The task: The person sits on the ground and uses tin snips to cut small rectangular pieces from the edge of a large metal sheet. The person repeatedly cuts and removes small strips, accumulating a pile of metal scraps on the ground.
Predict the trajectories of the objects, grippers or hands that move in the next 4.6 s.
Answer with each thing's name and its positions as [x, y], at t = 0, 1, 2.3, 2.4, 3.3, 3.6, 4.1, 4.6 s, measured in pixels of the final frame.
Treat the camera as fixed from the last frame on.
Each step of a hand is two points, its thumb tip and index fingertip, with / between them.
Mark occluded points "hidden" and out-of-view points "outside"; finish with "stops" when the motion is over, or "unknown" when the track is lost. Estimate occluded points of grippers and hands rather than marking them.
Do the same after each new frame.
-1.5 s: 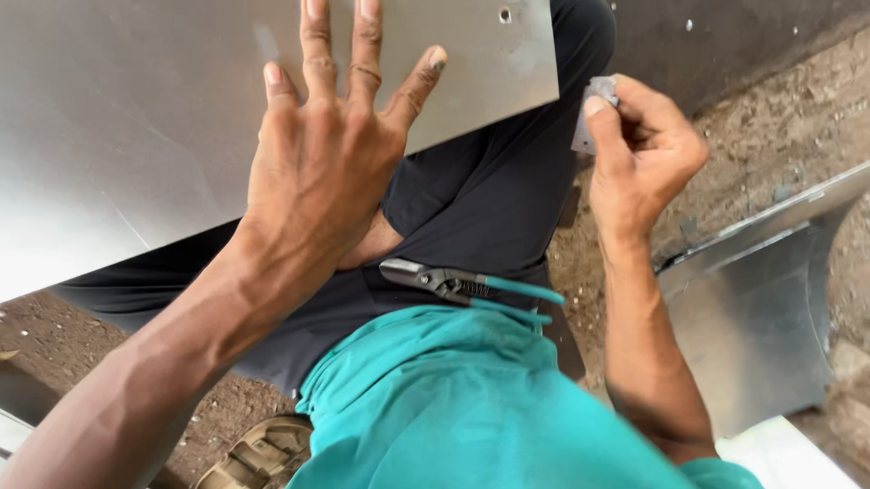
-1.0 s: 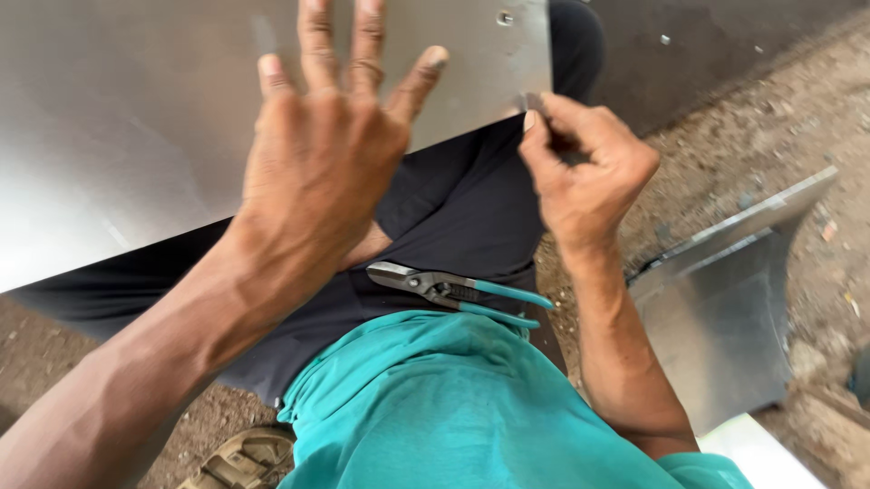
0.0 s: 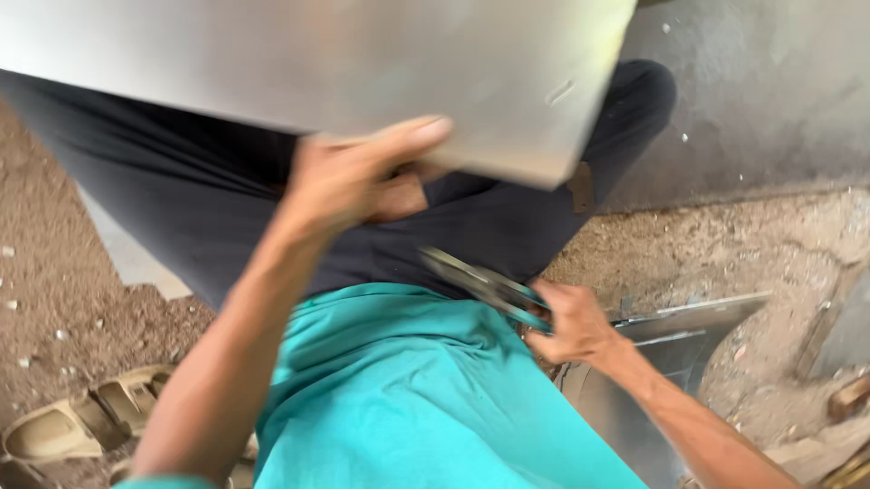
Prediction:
large metal sheet with punched holes: [353, 68] [299, 160] [355, 83] [352, 80] [303, 53] [293, 49] [317, 21] outside
tin snips with teal handles: [492, 288] [486, 188] [492, 181] [491, 179] [569, 215] [595, 279] [571, 211] [499, 154]
left hand: [418, 144]/[420, 140] [370, 223]/[373, 206] [471, 126]/[467, 128] [473, 128]/[469, 130] [496, 147]/[495, 127] [507, 127]/[507, 96] [399, 131]/[396, 118] [509, 78]/[508, 78]
right hand: [532, 327]/[532, 295] [570, 228]/[552, 217] [457, 263]/[446, 249] [456, 256]/[446, 249] [539, 278]/[535, 276] [524, 302]/[522, 287] [510, 281]/[494, 249] [442, 230]/[432, 210]

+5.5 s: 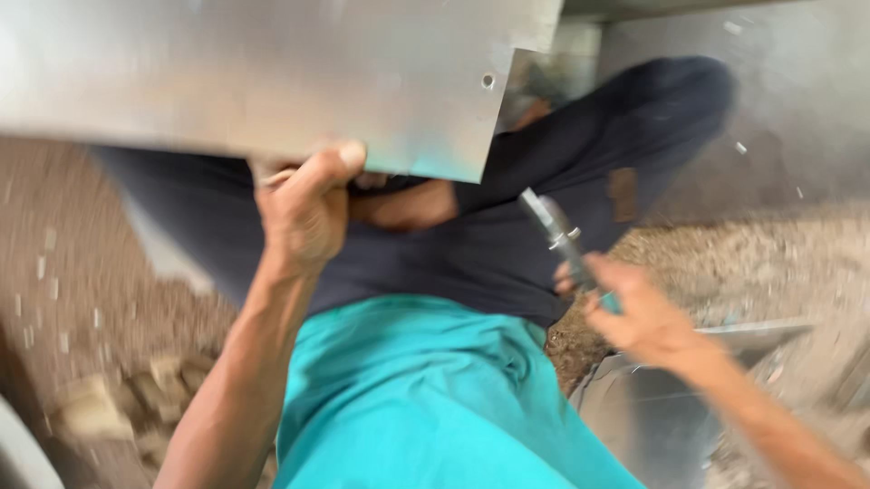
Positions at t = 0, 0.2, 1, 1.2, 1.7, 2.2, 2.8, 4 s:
large metal sheet with punched holes: [285, 75] [338, 124] [377, 109] [374, 114] [226, 113] [340, 58] [328, 74] [334, 57]
tin snips with teal handles: [571, 251] [561, 198] [534, 157] [525, 155] [568, 203] [532, 191] [551, 206] [569, 186]
narrow metal strip: hidden hidden hidden [415, 164] [379, 188] [521, 128] hidden hidden
left hand: [374, 140]/[376, 135] [398, 181]/[375, 151] [436, 174]/[410, 136] [422, 185]/[408, 150] [373, 162]/[377, 130] [518, 103]/[503, 85] [500, 141]/[490, 113] [502, 98]/[502, 87]
right hand: [591, 304]/[562, 271] [614, 262]/[575, 233] [604, 202]/[587, 189] [599, 197]/[588, 188] [574, 281]/[550, 254] [512, 274]/[502, 252] [558, 296]/[535, 259] [568, 262]/[555, 239]

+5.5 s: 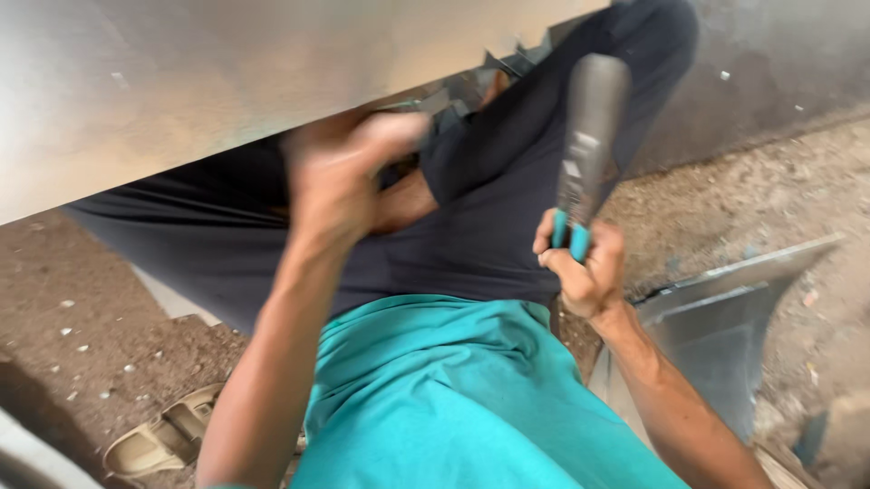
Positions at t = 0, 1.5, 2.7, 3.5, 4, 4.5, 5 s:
large metal sheet with punched holes: [217, 75] [170, 118] [213, 86] [26, 256] [11, 271] [82, 217] [77, 217]
tin snips with teal handles: [580, 177] [435, 140] [470, 150] [295, 164] [310, 157] [343, 155] [517, 269]
left hand: [379, 113]/[373, 87] [389, 65]/[386, 51] outside [87, 229]/[127, 195] [154, 185]/[165, 163] [260, 127]/[276, 114] [302, 96]/[313, 110]
right hand: [556, 252]/[542, 239] [422, 259]/[413, 237] [471, 218]/[460, 209] [396, 204]/[369, 186] [390, 222]/[375, 204] [387, 231]/[389, 216] [553, 306]/[572, 277]

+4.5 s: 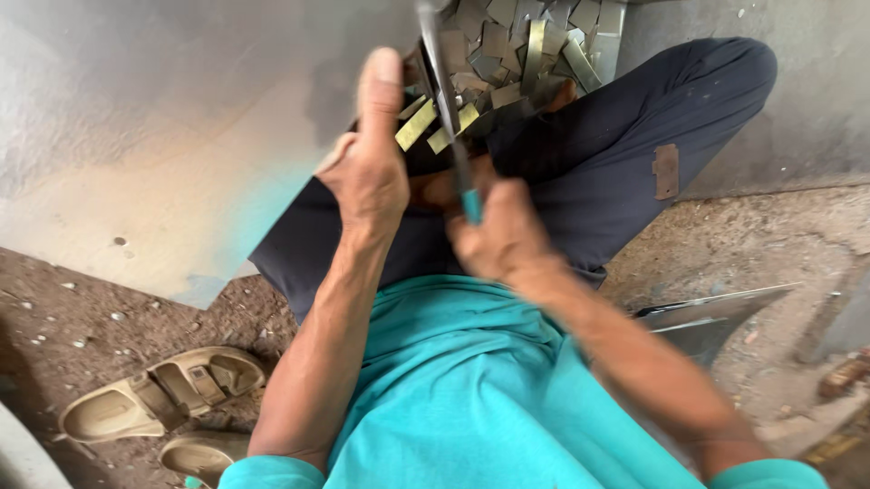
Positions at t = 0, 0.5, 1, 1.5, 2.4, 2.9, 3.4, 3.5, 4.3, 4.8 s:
large metal sheet with punched holes: [177, 129] [150, 130] [152, 138] [354, 71] [364, 3] outside [383, 7] outside [504, 31] [544, 36]
tin snips with teal handles: [451, 122] [555, 268] [550, 261] [550, 261] [550, 261] [550, 261] [550, 261] [550, 261] [615, 285] [591, 209]
small notched metal marking gauge: [665, 171] [665, 171] [665, 171] [662, 187] [705, 76] [689, 24] [682, 69] hidden hidden hidden
left hand: [384, 77]/[394, 69] [412, 58]/[408, 75] [348, 176]/[262, 165] [412, 154]/[405, 169] [534, 108]/[530, 143] [531, 112]/[528, 150] [529, 115]/[520, 157] [522, 120]/[516, 153] [653, 102]/[633, 107] [647, 119]/[637, 116]
right hand: [470, 207]/[474, 192] [584, 307]/[604, 282] [450, 130]/[431, 104] [646, 188]/[673, 177] [681, 91]/[670, 92] [691, 40]/[692, 47] [652, 115]/[640, 97] [612, 183]/[599, 171] [591, 307]/[584, 277] [598, 277]/[573, 251]

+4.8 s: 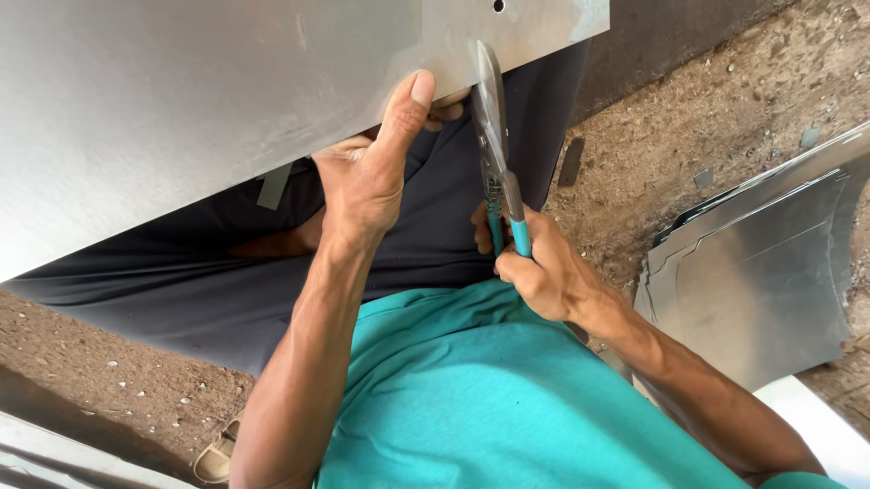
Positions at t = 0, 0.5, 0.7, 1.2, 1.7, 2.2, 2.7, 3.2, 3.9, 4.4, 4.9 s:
large metal sheet with punched holes: [217, 95] [220, 122] [126, 196] [78, 199] [83, 200] [64, 205] [139, 127] [80, 160] outside [20, 300] [208, 141]
tin snips with teal handles: [498, 170] [518, 189] [483, 208] [312, 206] [315, 193] [270, 208] [271, 195] [411, 127] [188, 192] [271, 181] [464, 199]
rectangular metal offcut: hidden hidden hidden hidden hidden [144, 267] [123, 295] hidden hidden hidden hidden
left hand: [425, 89]/[431, 80] [431, 98]/[421, 80] [152, 265]/[142, 243] [147, 276]/[159, 265] [147, 278]/[161, 268] [160, 286]/[178, 281] [150, 299]/[125, 296] [138, 235]/[162, 217] [29, 366]/[19, 336] [46, 315]/[74, 310] [383, 134]/[391, 121]
right hand: [506, 262]/[483, 234] [519, 270]/[502, 264] [513, 254]/[497, 249] [380, 258]/[347, 229] [381, 241]/[371, 232] [333, 259]/[331, 248] [342, 239]/[345, 233] [458, 173]/[448, 175] [246, 209]/[245, 195] [354, 229]/[338, 218] [456, 300]/[427, 248]

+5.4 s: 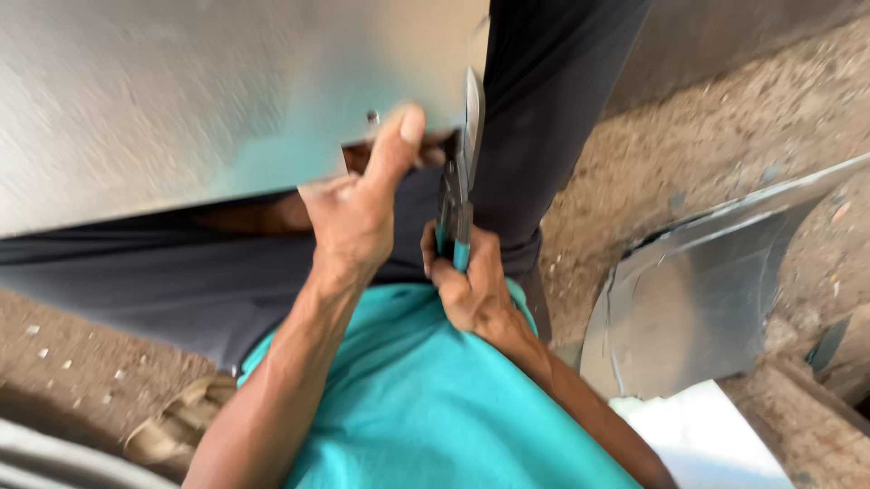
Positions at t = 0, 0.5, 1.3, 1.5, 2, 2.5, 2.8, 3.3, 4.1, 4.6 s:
large metal sheet with punched holes: [231, 95] [38, 184] [69, 217] [8, 221] outside hidden outside hidden hidden hidden
tin snips with teal handles: [459, 187] [454, 171] [370, 151] [390, 158] [441, 223] [433, 249] stops
left hand: [413, 124]/[415, 114] [270, 214]/[275, 205] [160, 277]/[132, 234] outside [391, 292]/[403, 285] unknown
right hand: [442, 262]/[426, 246] [448, 241]/[442, 222] [398, 241]/[389, 228] [432, 247]/[434, 233] [414, 286]/[415, 249] [436, 106]/[425, 99] [663, 136]/[659, 117] outside outside outside

